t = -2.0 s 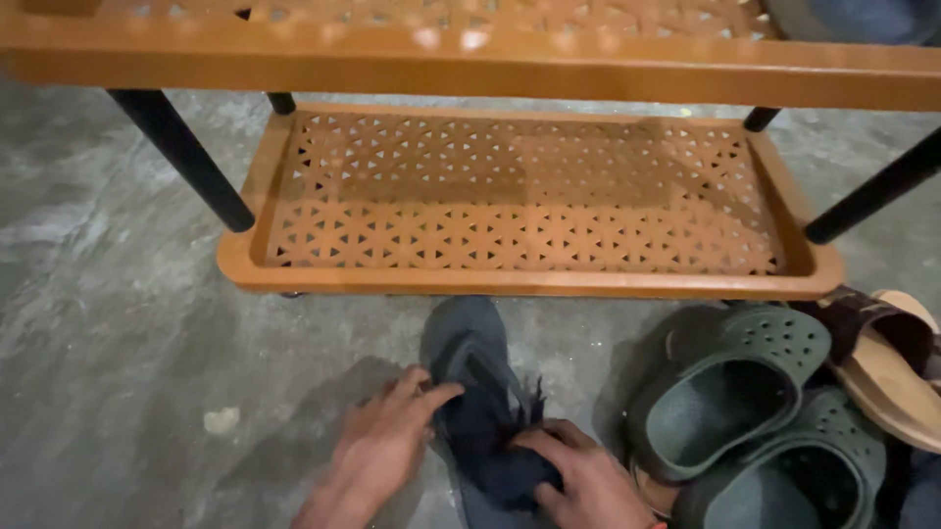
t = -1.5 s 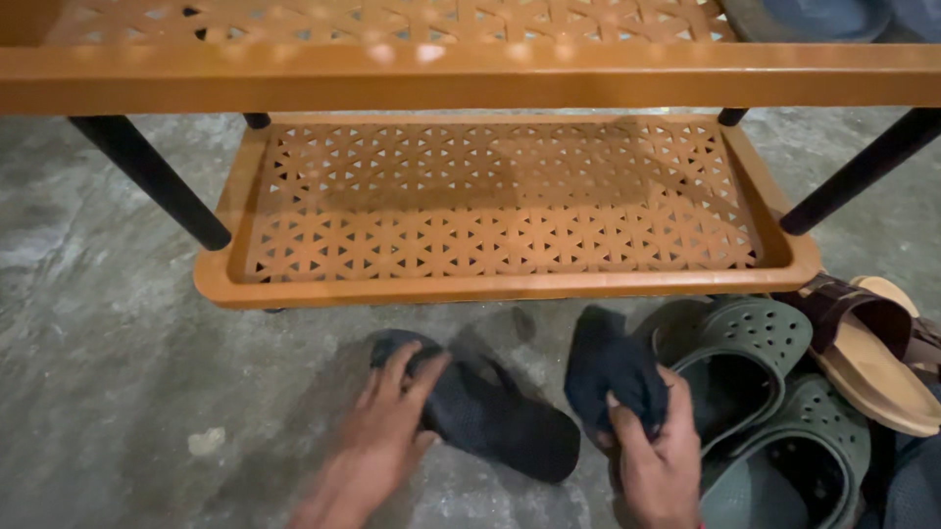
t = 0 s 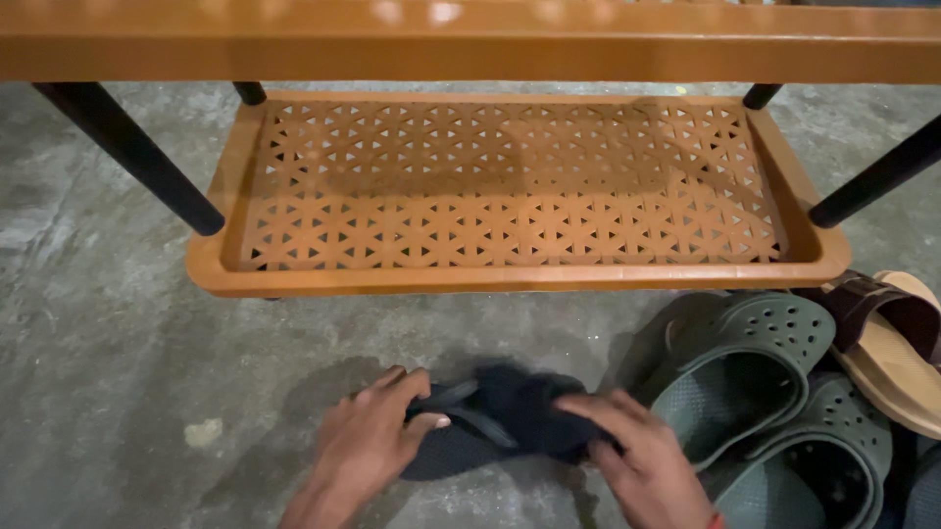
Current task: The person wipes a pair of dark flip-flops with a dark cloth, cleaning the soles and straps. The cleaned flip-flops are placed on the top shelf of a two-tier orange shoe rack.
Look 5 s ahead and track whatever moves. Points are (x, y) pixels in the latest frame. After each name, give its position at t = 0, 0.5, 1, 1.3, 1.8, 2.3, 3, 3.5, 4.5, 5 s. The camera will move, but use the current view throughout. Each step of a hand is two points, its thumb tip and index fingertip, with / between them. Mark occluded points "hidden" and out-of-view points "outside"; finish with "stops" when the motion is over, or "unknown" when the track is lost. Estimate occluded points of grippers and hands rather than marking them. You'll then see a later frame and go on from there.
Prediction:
dark flip-flop: (478, 426) (487, 400) (490, 399) (487, 406) (469, 396) (480, 393) (480, 385) (463, 383) (538, 364) (525, 366)
dark cloth: (541, 411) (565, 407) (581, 390) (586, 375) (534, 419) (541, 426) (600, 377) (575, 398) (704, 372) (682, 397)
left hand: (446, 422)/(423, 394) (437, 427)/(427, 363) (434, 413)/(425, 366) (433, 409)/(426, 375) (434, 416)/(423, 368) (425, 458)/(417, 351) (464, 446)/(416, 333) (478, 425)/(420, 338) (486, 361)/(481, 307) (495, 370)/(475, 325)
right hand: (601, 455)/(564, 407) (617, 437)/(588, 387) (625, 423)/(608, 377) (632, 414)/(625, 367) (597, 458)/(557, 413) (601, 457)/(569, 409) (639, 442)/(633, 393) (631, 482)/(614, 430) (706, 451)/(751, 400) (633, 482)/(641, 422)

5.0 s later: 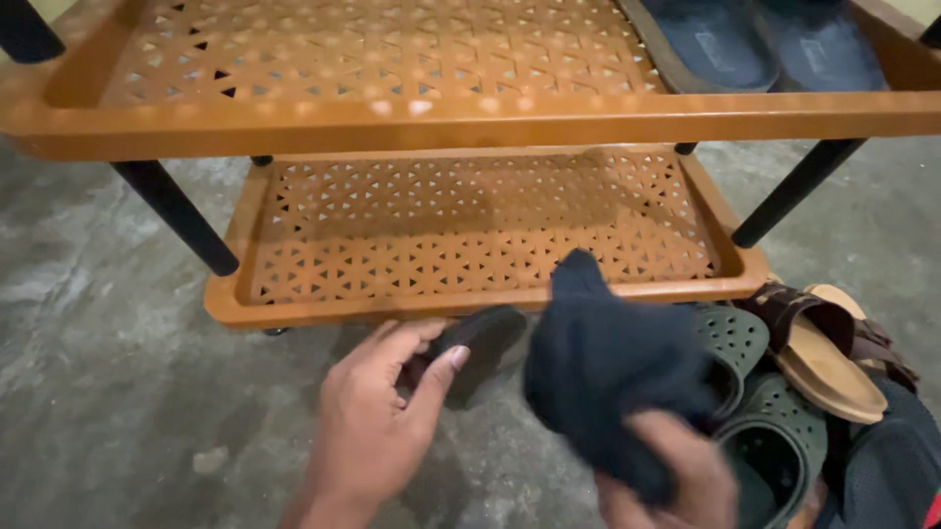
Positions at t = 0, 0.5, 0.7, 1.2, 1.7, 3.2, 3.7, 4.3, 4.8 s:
dark flip-flop: (478, 350) (473, 342) (465, 354) (460, 358) (454, 346) (540, 417) (509, 369) (475, 374) (482, 368)
dark cloth: (610, 375) (518, 406) (570, 370) (535, 392) (526, 415) (642, 394) (576, 414) (640, 356) (594, 394)
left hand: (454, 353)/(440, 322) (463, 360)/(457, 301) (452, 359)/(457, 301) (473, 382)/(445, 308) (470, 367)/(431, 277) (561, 455)/(551, 373) (480, 379)/(473, 339) (450, 361)/(456, 304) (456, 371)/(442, 321)
right hand: (579, 448)/(578, 396) (552, 464)/(535, 408) (601, 444)/(604, 393) (540, 436)/(549, 403) (533, 428)/(541, 388) (641, 433)/(654, 361) (592, 428)/(584, 378) (653, 403)/(685, 342) (612, 436)/(614, 377)

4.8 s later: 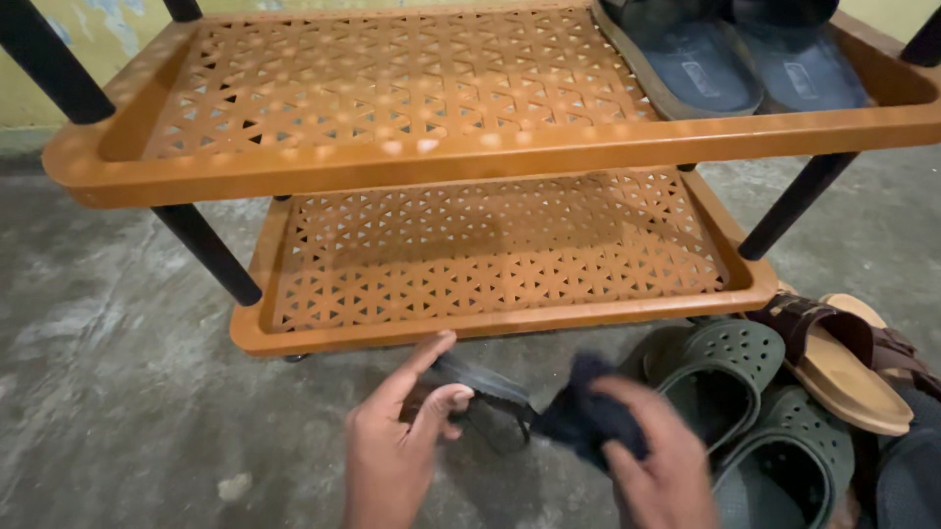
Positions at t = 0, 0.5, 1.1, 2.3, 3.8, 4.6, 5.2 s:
dark flip-flop: (482, 388) (465, 365) (480, 382) (484, 372) (495, 387) (481, 355) (466, 375)
dark cloth: (591, 414) (645, 373) (545, 430) (631, 414) (574, 440) (557, 464) (572, 418)
left hand: (458, 390)/(447, 346) (436, 370)/(406, 352) (480, 389)/(456, 379) (459, 375)/(442, 342) (442, 414)/(471, 372) (435, 397)/(439, 360) (482, 412)/(463, 377)
right hand: (608, 455)/(608, 398) (668, 430)/(701, 389) (601, 477)/(594, 417) (609, 472)/(597, 399) (609, 462)/(585, 411) (595, 484)/(556, 441) (623, 473)/(583, 423)

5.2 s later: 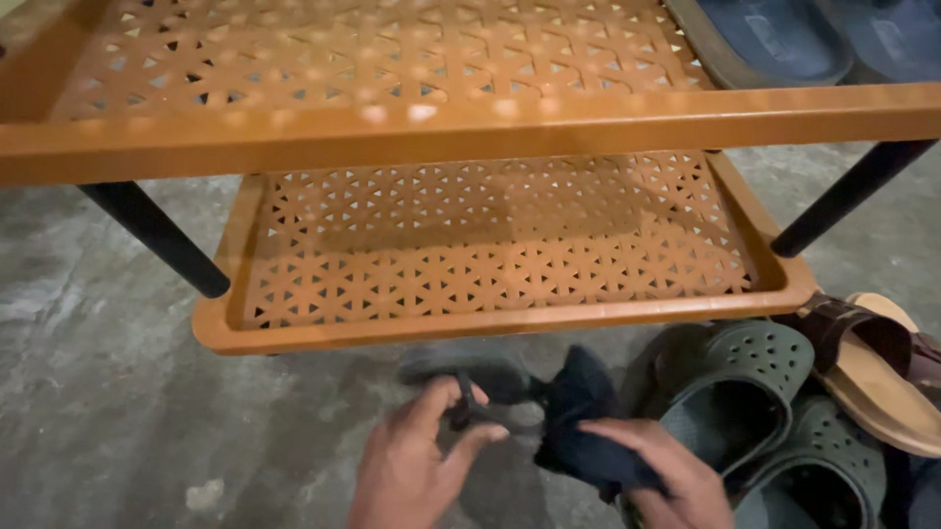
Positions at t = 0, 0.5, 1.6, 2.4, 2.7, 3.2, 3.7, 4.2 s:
dark flip-flop: (473, 382) (439, 355) (431, 354) (449, 353) (454, 363) (464, 378) (495, 345) (503, 346)
dark cloth: (591, 429) (548, 444) (490, 459) (736, 406) (589, 408) (688, 425) (771, 440) (728, 414)
left hand: (492, 427)/(469, 383) (461, 397)/(466, 359) (427, 376)/(477, 371) (467, 394)/(497, 393) (484, 404)/(500, 398) (477, 411)/(489, 412) (507, 416)/(479, 360) (477, 411)/(466, 367)
right hand: (648, 493)/(605, 436) (578, 478)/(567, 436) (555, 515)/(516, 474) (619, 487)/(575, 444) (647, 495)/(614, 425) (647, 500)/(626, 448) (597, 490)/(570, 447) (608, 477)/(574, 434)

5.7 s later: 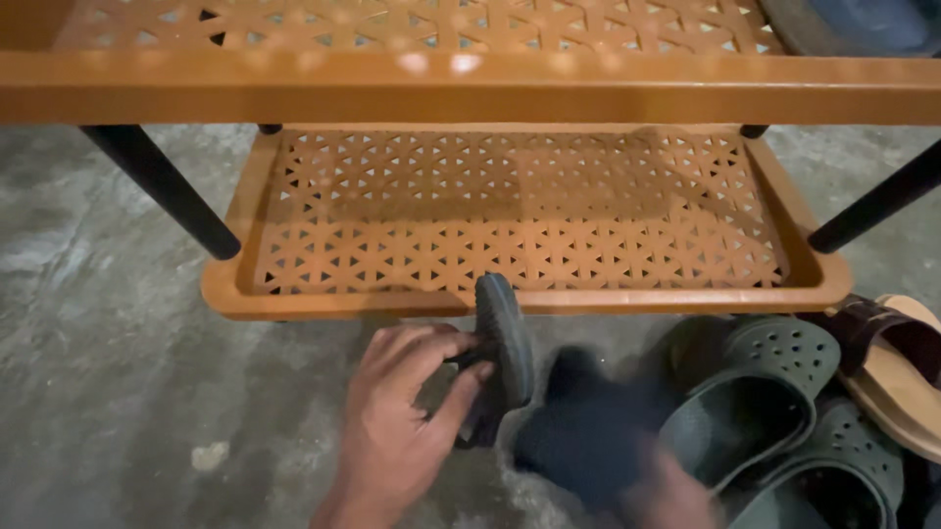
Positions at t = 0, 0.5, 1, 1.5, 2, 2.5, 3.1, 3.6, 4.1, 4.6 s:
dark flip-flop: (501, 353) (466, 325) (503, 338) (522, 351) (509, 369) (501, 359) (494, 365) (484, 367) (471, 364) (450, 349)
dark cloth: (588, 433) (531, 420) (551, 420) (590, 429) (621, 399) (515, 445) (575, 406) (732, 405) (702, 399) (578, 433)
left hand: (480, 372)/(468, 341) (476, 362)/(454, 336) (501, 389)/(488, 355) (497, 384)/(494, 351) (463, 373)/(488, 345) (480, 376)/(457, 336) (453, 361)/(453, 311) (418, 341)/(436, 291) (518, 391)/(434, 267) (505, 390)/(392, 253)
right hand: (598, 477)/(570, 437) (604, 482)/(561, 443) (558, 470)/(568, 417) (593, 458)/(616, 411) (613, 471)/(631, 428) (544, 490)/(518, 434) (582, 456)/(577, 395) (616, 450)/(624, 404) (671, 451)/(647, 398) (641, 498)/(618, 433)

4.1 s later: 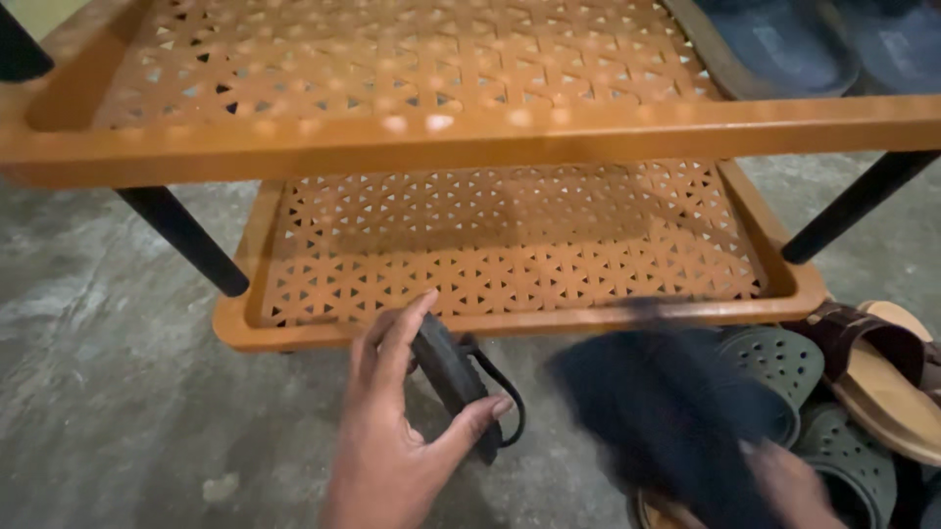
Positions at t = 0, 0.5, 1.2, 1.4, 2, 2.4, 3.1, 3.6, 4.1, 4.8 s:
dark flip-flop: (459, 382) (441, 369) (438, 381) (443, 393) (466, 402) (479, 406) (505, 422) (505, 410) (440, 377) (474, 399)
dark cloth: (676, 411) (564, 446) (556, 503) (635, 391) (555, 481) (741, 404) (689, 406) (609, 406) (559, 459) (567, 435)
left hand: (501, 406)/(425, 297) (490, 405)/(389, 286) (447, 407)/(429, 299) (454, 385)/(444, 322) (484, 402)/(476, 353) (497, 417)/(490, 363) (526, 446)/(498, 360) (522, 437)/(495, 359) (433, 366)/(409, 329) (414, 389)/(393, 369)
right hand: (650, 461)/(626, 413) (625, 507)/(600, 445) (578, 516)/(553, 464) (627, 481)/(616, 420) (586, 523)/(558, 471) (638, 477)/(626, 425) (709, 452)/(730, 396) (651, 471)/(635, 412) (590, 486)/(572, 468) (621, 478)/(593, 425)

